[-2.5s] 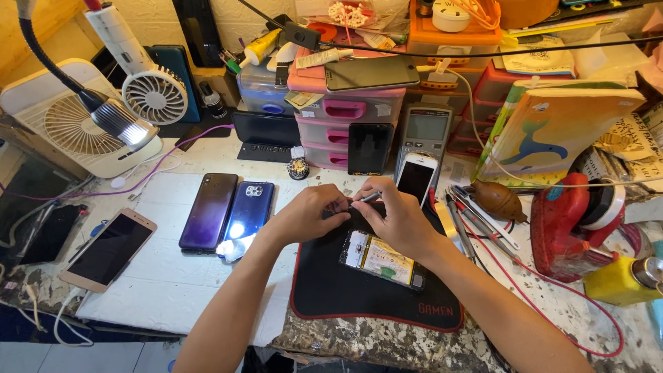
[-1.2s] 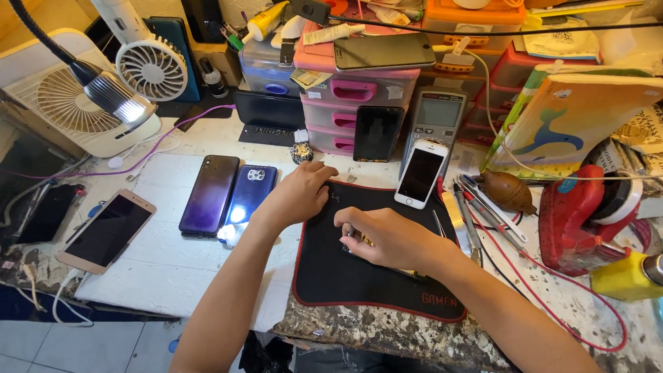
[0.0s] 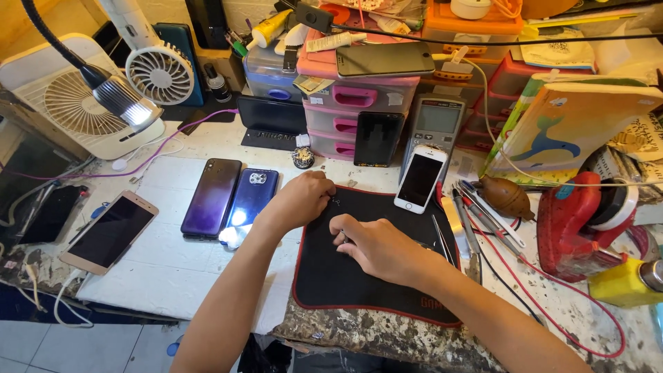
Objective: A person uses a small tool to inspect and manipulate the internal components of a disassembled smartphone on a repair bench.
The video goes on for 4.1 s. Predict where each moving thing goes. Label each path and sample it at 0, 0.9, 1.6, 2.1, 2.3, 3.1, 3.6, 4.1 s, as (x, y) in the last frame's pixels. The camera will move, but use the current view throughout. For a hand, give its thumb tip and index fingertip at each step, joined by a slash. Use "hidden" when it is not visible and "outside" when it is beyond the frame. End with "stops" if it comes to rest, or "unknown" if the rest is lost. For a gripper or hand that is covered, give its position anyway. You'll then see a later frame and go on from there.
small silver precision screwdriver: (343, 236) (342, 239) (365, 196) (355, 203) (357, 202) (363, 191) (373, 186) (389, 178)
left hand: (325, 198)/(330, 196) (329, 202)/(333, 198) (327, 204)/(337, 204) (331, 205)/(337, 203) (331, 204)/(335, 203) (340, 201)/(340, 194) (345, 190)/(346, 190) (347, 184)/(349, 181)
right hand: (343, 248)/(335, 231) (342, 248)/(331, 227) (357, 203)/(364, 191) (353, 206)/(355, 200) (354, 206)/(356, 201) (362, 197)/(370, 190) (366, 193)/(377, 184) (378, 183)/(398, 173)

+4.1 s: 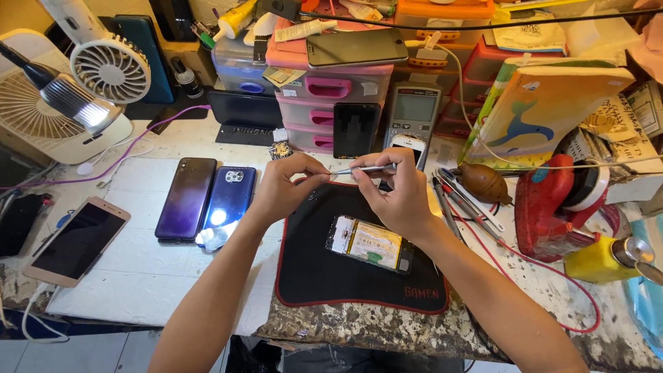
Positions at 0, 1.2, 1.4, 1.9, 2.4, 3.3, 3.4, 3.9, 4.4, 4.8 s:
small silver precision screwdriver: (368, 169) (366, 169) (367, 172) (360, 196) (357, 196) (353, 200) (352, 201) (347, 203) (354, 200) (355, 196)
left hand: (326, 177)/(328, 174) (329, 179)/(331, 176) (335, 187)/(338, 182) (328, 188)/(329, 187) (326, 187)/(327, 187) (327, 187)/(327, 188) (326, 186)/(327, 187) (327, 186)/(328, 187) (329, 187)/(328, 188) (309, 187)/(312, 186)
right hand: (357, 175)/(376, 164) (357, 176)/(373, 163) (356, 176)/(373, 163) (357, 205)/(356, 195) (355, 208)/(351, 197) (344, 209)/(345, 193) (337, 209)/(345, 188) (345, 215)/(342, 202) (342, 208)/(343, 191) (348, 207)/(346, 187)

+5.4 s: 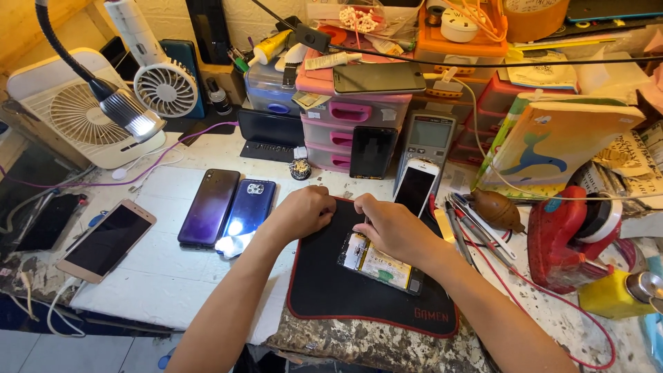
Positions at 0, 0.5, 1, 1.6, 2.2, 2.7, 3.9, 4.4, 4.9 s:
small silver precision screwdriver: (366, 220) (365, 213) (364, 213) (367, 205) (368, 204) (373, 200) (357, 216) (361, 211) (365, 207)
left hand: (328, 217)/(328, 215) (346, 215)/(344, 218) (346, 218)/(342, 224) (347, 216)/(347, 220) (349, 220)/(349, 218) (351, 217)/(350, 217) (330, 196)/(333, 196) (337, 229)/(347, 220) (346, 224)/(351, 222)
right hand: (361, 228)/(360, 213) (360, 222)/(359, 206) (361, 225)/(359, 208) (360, 213)/(365, 200) (361, 212)/(366, 198) (364, 210)/(369, 193) (350, 225)/(350, 210) (355, 217)/(357, 201) (358, 215)/(363, 199)

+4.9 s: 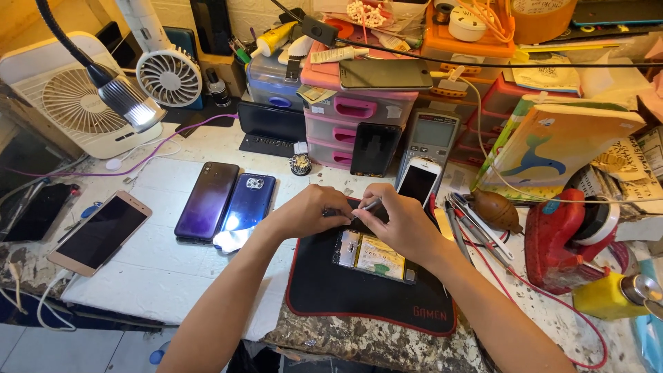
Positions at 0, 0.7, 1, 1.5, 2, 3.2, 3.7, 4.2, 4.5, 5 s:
small silver precision screwdriver: (368, 204) (384, 192) (366, 207) (358, 214) (363, 208) (389, 193) (383, 191) (371, 203) (364, 207) (361, 210)
left hand: (348, 221)/(353, 219) (354, 199)/(355, 194) (340, 204)/(350, 183) (329, 219)/(339, 222) (339, 227)/(345, 221) (352, 194)/(352, 197) (350, 193)/(351, 195) (349, 216)/(363, 203) (341, 224)/(357, 223) (342, 222)/(359, 223)
right hand: (360, 212)/(366, 196) (373, 197)/(392, 181) (356, 213)/(362, 195) (349, 222)/(347, 204) (356, 219)/(357, 197) (375, 196)/(396, 185) (374, 199)/(392, 185) (365, 215)/(366, 191) (362, 219)/(357, 202) (358, 223)/(352, 204)

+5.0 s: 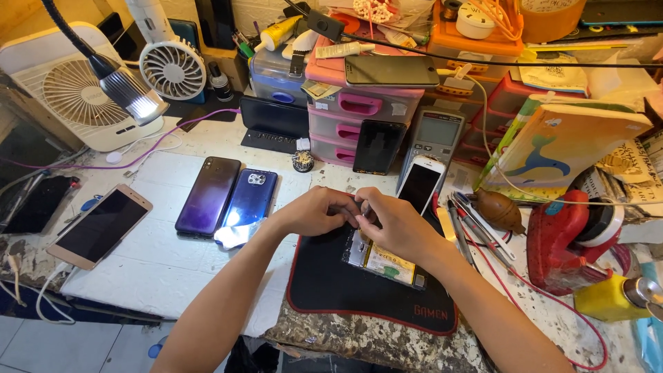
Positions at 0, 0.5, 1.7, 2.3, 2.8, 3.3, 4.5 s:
left hand: (346, 220)/(363, 221) (345, 217)/(361, 219) (336, 213)/(350, 216) (334, 215)/(344, 222) (334, 219)/(346, 228) (325, 234)/(339, 242) (333, 213)/(333, 212)

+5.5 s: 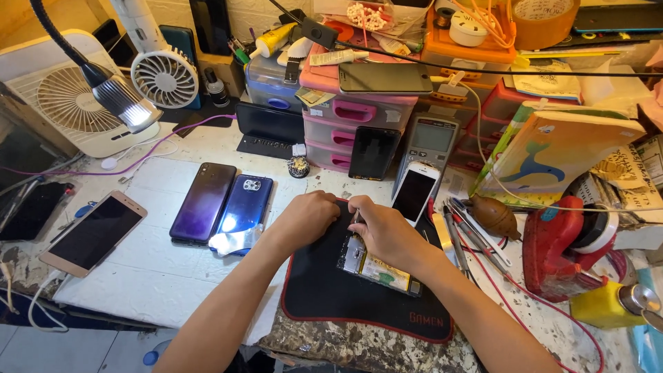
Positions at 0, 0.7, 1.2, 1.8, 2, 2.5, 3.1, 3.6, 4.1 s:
small silver precision screwdriver: (355, 218) (364, 205) (374, 198) (376, 196) (378, 195) (378, 194) (379, 194) (385, 189) (387, 188)
left hand: (332, 219)/(329, 222) (341, 213)/(339, 217) (347, 202)/(349, 208) (350, 208)/(349, 213) (350, 210)/(350, 214) (351, 222)/(349, 213) (349, 215)/(351, 211) (349, 207)/(351, 203) (349, 204)/(351, 200)
right hand: (354, 227)/(351, 213) (357, 214)/(359, 199) (363, 206)/(374, 192) (364, 205)/(373, 186) (365, 204)/(375, 183) (367, 205)/(376, 182) (365, 204)/(378, 180) (372, 197)/(391, 177) (373, 193)/(396, 174)

